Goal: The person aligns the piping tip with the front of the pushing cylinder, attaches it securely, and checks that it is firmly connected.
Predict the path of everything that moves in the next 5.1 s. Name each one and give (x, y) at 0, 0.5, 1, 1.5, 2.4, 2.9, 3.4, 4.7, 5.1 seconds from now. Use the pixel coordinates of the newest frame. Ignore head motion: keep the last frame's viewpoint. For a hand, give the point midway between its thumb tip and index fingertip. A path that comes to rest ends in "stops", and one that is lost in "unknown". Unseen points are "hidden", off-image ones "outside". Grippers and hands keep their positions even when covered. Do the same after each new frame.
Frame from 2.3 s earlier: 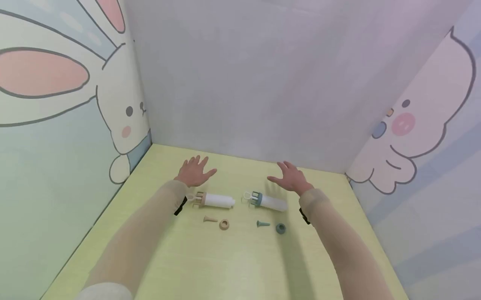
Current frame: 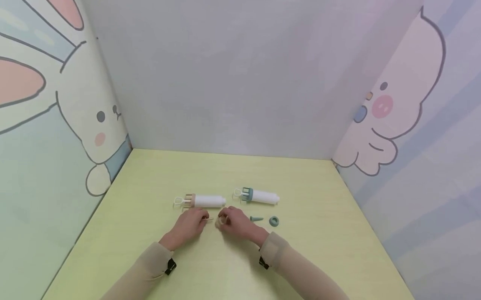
beige piping tip: (208, 220) (216, 216) (221, 216) (222, 215) (230, 214) (234, 214) (235, 212) (240, 209) (242, 207)
beige coupler ring: (221, 221) (222, 214) (224, 216) (224, 215) (227, 214) (229, 214) (230, 212) (235, 209) (236, 207)
left hand: (206, 223) (213, 220) (218, 220) (219, 219) (225, 218) (227, 218) (220, 212) (209, 206) (211, 206)
right hand: (219, 224) (220, 219) (221, 219) (220, 218) (222, 216) (224, 217) (227, 216) (232, 212) (234, 210)

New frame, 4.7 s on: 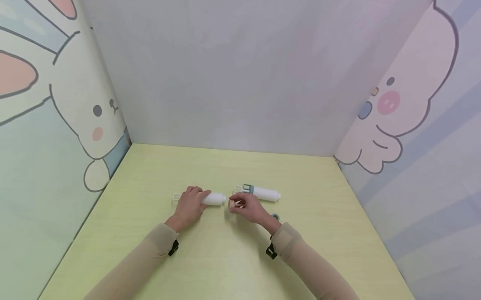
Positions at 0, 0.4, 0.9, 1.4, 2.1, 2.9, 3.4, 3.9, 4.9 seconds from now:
white piping syringe with beige collar: (207, 198) (208, 199) (209, 200) (212, 202) (214, 201) stops
left hand: (206, 200) (208, 200) (209, 202) (211, 204) (214, 204) (216, 204) stops

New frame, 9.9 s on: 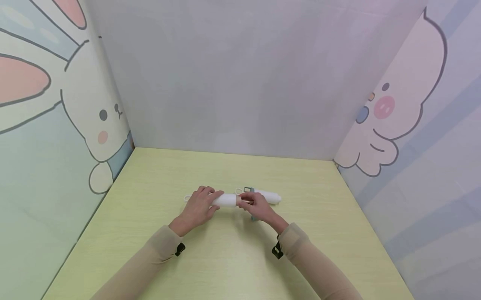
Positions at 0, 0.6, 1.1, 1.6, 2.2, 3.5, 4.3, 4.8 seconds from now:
white piping syringe with beige collar: (218, 200) (215, 202) (212, 206) stops
beige piping tip: (246, 201) (242, 203) (239, 207) (238, 208) (238, 209) (240, 210) hidden hidden
beige coupler ring: (239, 201) (235, 203) (232, 207) (231, 209) (231, 209) hidden hidden hidden
left hand: (220, 202) (217, 205) (213, 208) (212, 210) (212, 211) (247, 213) (255, 222) (253, 221)
right hand: (237, 202) (233, 204) (230, 208) (229, 209) (228, 210) (257, 207) (271, 219) (273, 223)

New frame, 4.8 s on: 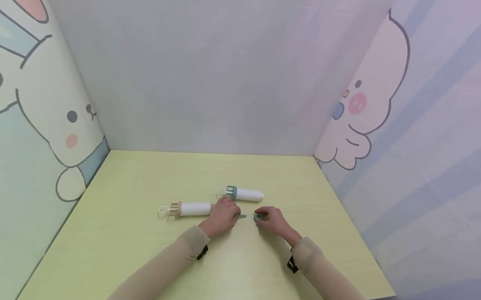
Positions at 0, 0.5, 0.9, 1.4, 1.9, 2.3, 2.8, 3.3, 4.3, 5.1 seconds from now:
teal piping tip: (240, 216) (240, 207) (241, 203) (241, 203) (241, 203) (243, 203) (243, 204) (243, 205) (246, 207) (254, 208)
teal coupler ring: (258, 217) (254, 210) (252, 206) (247, 204) (243, 203) (241, 203) (239, 205) (239, 205) (240, 206) (248, 208)
left hand: (237, 219) (237, 212) (236, 207) (237, 206) (239, 206) (239, 207) (237, 208) (235, 208) (238, 210) (239, 190)
right hand: (256, 220) (253, 212) (250, 209) (247, 207) (240, 206) (239, 206) (239, 207) (238, 208) (238, 210) (247, 210)

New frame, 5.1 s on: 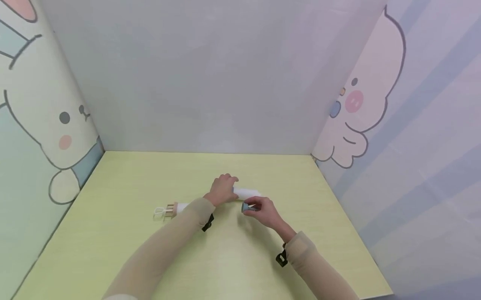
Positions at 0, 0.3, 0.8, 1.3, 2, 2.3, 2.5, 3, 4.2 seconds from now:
white piping syringe with teal collar: (240, 193) (240, 194) (237, 191) (225, 188) (217, 190) (215, 194) stops
teal piping tip: (251, 208) (252, 209) (254, 208) (255, 200) (251, 195) stops
teal coupler ring: (245, 208) (246, 208) (248, 207) (249, 199) (245, 194) (243, 195) stops
left hand: (236, 190) (238, 195) (235, 194) (224, 192) (215, 194) (214, 197) stops
right hand: (244, 210) (245, 212) (247, 211) (249, 203) (244, 197) (242, 197) stops

